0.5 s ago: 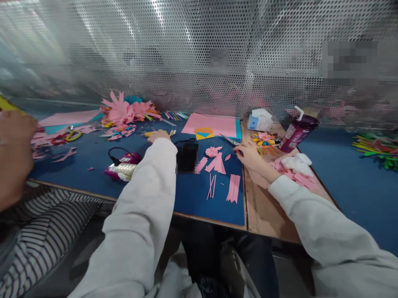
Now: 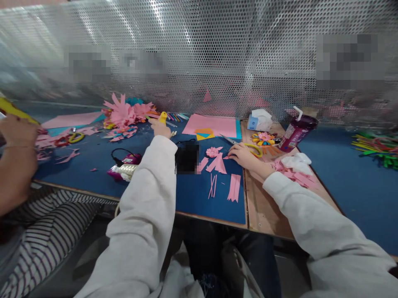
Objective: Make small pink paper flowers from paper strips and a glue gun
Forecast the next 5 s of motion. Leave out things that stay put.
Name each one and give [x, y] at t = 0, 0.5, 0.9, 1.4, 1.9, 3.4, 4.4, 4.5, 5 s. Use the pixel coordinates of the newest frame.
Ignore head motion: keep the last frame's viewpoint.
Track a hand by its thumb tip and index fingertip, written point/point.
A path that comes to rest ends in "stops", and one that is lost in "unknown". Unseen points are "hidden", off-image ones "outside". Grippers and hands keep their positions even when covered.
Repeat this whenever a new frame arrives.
yellow glue gun: [163, 119] [212, 125] [222, 131] [222, 130] [227, 132] [239, 148] [236, 150] stops
small pink paper petal: [226, 157] [229, 153] [228, 145] [224, 142] [228, 147] [217, 139] stops
left hand: [171, 122]/[163, 116] [211, 139]/[216, 143] [225, 142]/[226, 153] [225, 142]/[228, 145] [229, 148]/[231, 151] [220, 141]/[217, 146] stops
right hand: [228, 157]/[227, 158] [229, 155]/[232, 155] [230, 148]/[230, 149] [226, 154]/[224, 145] [236, 146]/[231, 142] [225, 156]/[224, 160] [224, 159]/[223, 164] stops

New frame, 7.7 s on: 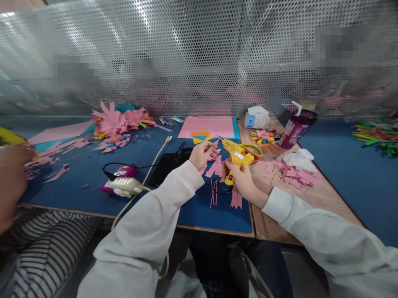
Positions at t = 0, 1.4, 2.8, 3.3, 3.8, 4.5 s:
yellow glue gun: [237, 155] [236, 157] [222, 89] [178, 121] [142, 147] [142, 147]
small pink paper petal: [216, 143] [216, 144] [171, 119] [149, 114] [170, 116] [218, 142]
left hand: [217, 145]/[216, 149] [217, 145]/[216, 150] [175, 122]/[182, 122] [154, 116]/[160, 114] [174, 120]/[175, 121] [216, 142]/[218, 144]
right hand: [225, 161]/[225, 167] [224, 163]/[224, 168] [211, 96]/[212, 107] unknown

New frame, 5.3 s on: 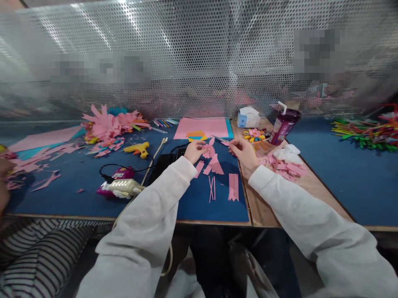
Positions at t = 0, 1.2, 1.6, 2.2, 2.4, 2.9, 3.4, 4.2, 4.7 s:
small pink paper flower: [208, 150] [211, 152] [215, 151] stops
small pink paper petal: [226, 143] [224, 151] [225, 149] [224, 151] stops
left hand: [209, 150]/[206, 145] [214, 150]/[214, 152] [217, 153]/[215, 149] stops
right hand: [230, 144]/[230, 145] [227, 149]/[228, 150] [228, 148]/[227, 149] [226, 150]/[226, 150] [225, 151]/[226, 151] [225, 151]/[226, 151] [228, 145]/[227, 147] [223, 151]/[226, 150] [224, 151]/[226, 151]

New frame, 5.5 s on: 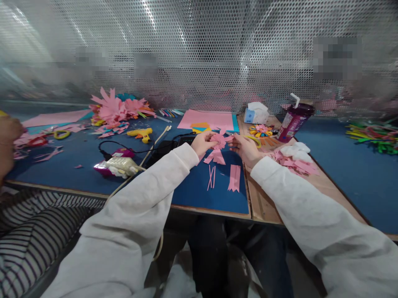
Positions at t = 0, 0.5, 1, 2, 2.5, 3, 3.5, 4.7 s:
right hand: [232, 133]/[232, 138] [224, 142]/[226, 138] [224, 142]/[224, 138] [227, 144]/[223, 143] [227, 143]/[225, 142] [226, 144]/[224, 144] stops

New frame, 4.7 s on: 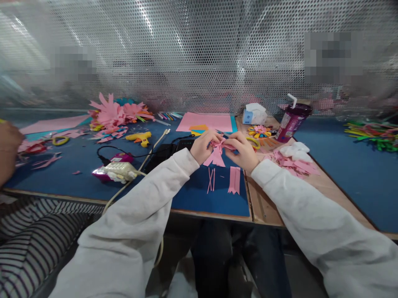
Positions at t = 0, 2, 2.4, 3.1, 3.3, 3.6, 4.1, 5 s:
small pink paper flower: [218, 145] [208, 142] [208, 143] [210, 145] [211, 145] [216, 146] [217, 147] [218, 151]
left hand: [213, 142]/[218, 146] [205, 138]/[206, 139] [202, 142]/[209, 139] [211, 150]/[211, 147] [213, 144]/[213, 144] [221, 145]/[221, 146] [217, 142]/[218, 147] [224, 147]/[219, 150]
right hand: [226, 149]/[221, 146] [237, 141]/[234, 140] [236, 143]/[234, 140] [232, 139]/[236, 142] [231, 140]/[232, 142] [223, 146]/[220, 147] [227, 151]/[222, 147] [229, 155]/[222, 148]

